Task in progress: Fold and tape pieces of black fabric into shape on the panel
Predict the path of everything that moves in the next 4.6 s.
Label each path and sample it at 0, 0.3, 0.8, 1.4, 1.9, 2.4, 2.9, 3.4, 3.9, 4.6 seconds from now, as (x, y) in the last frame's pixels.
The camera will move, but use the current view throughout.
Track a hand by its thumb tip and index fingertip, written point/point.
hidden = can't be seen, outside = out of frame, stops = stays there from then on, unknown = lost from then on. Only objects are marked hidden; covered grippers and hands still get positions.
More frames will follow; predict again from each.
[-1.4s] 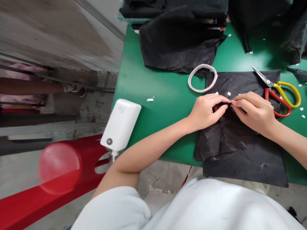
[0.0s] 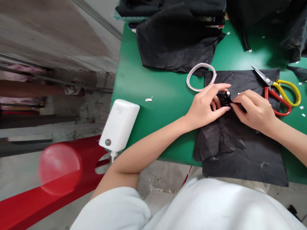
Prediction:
red and yellow handled scissors: (277, 89) (277, 89) (277, 89) (277, 89) (277, 89) (275, 89) (275, 88) (266, 83) (261, 85) (252, 89)
white tape roll: (201, 77) (201, 77) (201, 77) (201, 77) (201, 77) (198, 71) (204, 67) (209, 72) (211, 75) (215, 78)
small folded black fabric strip: (225, 99) (227, 100) (224, 101) (226, 107) (226, 110) stops
left hand: (227, 109)/(230, 89) (226, 104)/(229, 95) (225, 107)/(229, 99) (227, 114)/(231, 103) (219, 91)/(218, 92) (206, 82)/(211, 70) (207, 77)/(209, 59) (213, 84)/(214, 67) (218, 93)/(220, 78) (220, 98)/(224, 84)
right hand: (235, 105)/(232, 107) (234, 107)/(230, 105) (254, 98)/(243, 94) (244, 108)/(241, 111) (241, 103)/(240, 104) (267, 102)/(282, 100) (276, 98)/(283, 96) (253, 93)/(272, 85) (249, 97)/(260, 83) (252, 94)/(257, 88)

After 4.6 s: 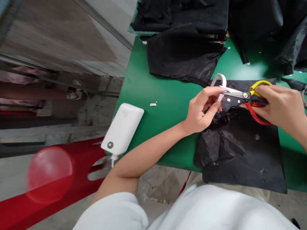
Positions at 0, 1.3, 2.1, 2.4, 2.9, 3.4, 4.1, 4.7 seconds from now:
red and yellow handled scissors: (250, 98) (270, 88) (272, 96) stops
white tape roll: (218, 88) (195, 88) stops
small folded black fabric strip: (226, 116) (226, 116) (230, 109) (230, 110) (232, 111) (231, 111) (230, 112) (230, 113)
left hand: (222, 105)/(225, 93) (202, 95)/(214, 80) (229, 115)/(228, 98) (230, 117)/(229, 102) (232, 115)/(229, 115) (230, 111)/(227, 113) (229, 113)/(228, 114) (230, 115)/(226, 114)
right hand: (251, 102)/(255, 97) (264, 94)/(282, 94) (236, 115)/(234, 108) (232, 113)/(233, 115) (230, 114)/(232, 118) (231, 115)/(231, 119) (230, 116)/(230, 119) (230, 118)/(230, 121)

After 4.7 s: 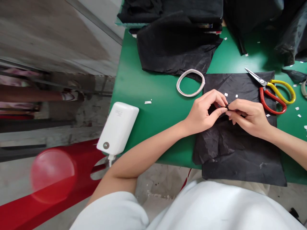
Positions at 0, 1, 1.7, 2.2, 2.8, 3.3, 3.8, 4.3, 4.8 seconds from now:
left hand: (228, 110)/(224, 109) (228, 111)/(221, 117) (229, 110)/(220, 116) (227, 110)/(218, 116) (228, 110)/(218, 116) (227, 110)/(219, 116) (227, 110)/(219, 117) (226, 111)/(218, 116) (228, 111)/(223, 118)

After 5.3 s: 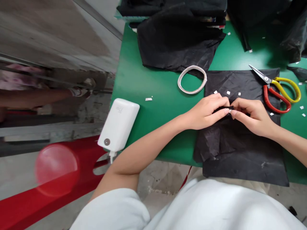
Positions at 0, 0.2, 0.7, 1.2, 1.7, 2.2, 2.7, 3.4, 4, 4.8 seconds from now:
small folded black fabric strip: (229, 108) (230, 106) (232, 107) (230, 107) (229, 107) (230, 108) (228, 112) (227, 114) (230, 107) (223, 93)
left hand: (230, 111)/(223, 115) (231, 109)/(225, 106) (231, 110)/(227, 113) (229, 110)/(225, 114) (228, 109)/(225, 114) (226, 109)/(225, 113) (221, 85)/(221, 96) (231, 97)/(221, 110) (230, 111)/(229, 107) (222, 95)/(218, 93)
right hand: (231, 112)/(236, 118) (231, 111)/(237, 120) (232, 109)/(237, 117) (232, 111)/(232, 115) (232, 111)/(232, 115) (233, 110)/(236, 116) (235, 112)/(243, 119) (233, 116)/(240, 122) (234, 109)/(238, 115) (242, 103)/(238, 97)

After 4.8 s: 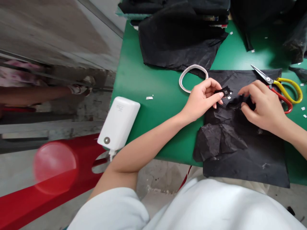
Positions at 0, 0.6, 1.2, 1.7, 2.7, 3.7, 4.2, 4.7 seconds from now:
small folded black fabric strip: (224, 93) (225, 95) (227, 102) stops
left hand: (224, 95)/(219, 92) (226, 99)/(221, 95) (232, 110)/(228, 106) (228, 103)/(227, 105) (227, 104)/(227, 106) (228, 105)/(228, 101) (228, 104)/(228, 100) (225, 109)/(231, 100)
right hand: (243, 103)/(239, 97) (232, 116)/(232, 120) (234, 108)/(232, 109) (234, 105)/(236, 107) (234, 103)/(236, 105) (237, 105)/(232, 104) (233, 104)/(234, 102) (236, 100)/(235, 105)

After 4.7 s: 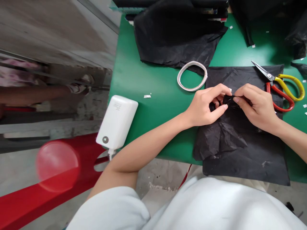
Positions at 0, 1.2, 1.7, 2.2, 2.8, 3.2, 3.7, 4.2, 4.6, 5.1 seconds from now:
crumpled black fabric piece: (219, 139) (219, 139) (219, 139) (219, 139) (219, 139) (219, 139) (219, 139) (219, 139) (222, 128) (234, 121)
left hand: (224, 107)/(231, 98) (228, 101)/(228, 102) (224, 99)/(228, 100) (222, 105)/(229, 95) (226, 102)/(225, 97) (225, 103)/(231, 90) (223, 103)/(230, 92) (221, 98)/(227, 93) (233, 121)/(228, 108) (237, 123)/(232, 122)
right hand: (236, 98)/(235, 103) (234, 98)/(235, 103) (234, 101)/(235, 102) (236, 100)/(235, 100) (236, 100)/(238, 102) (238, 98)/(236, 100) (236, 100)/(233, 100) (230, 116)/(230, 115) (232, 114)/(230, 116) (244, 113)/(242, 109)

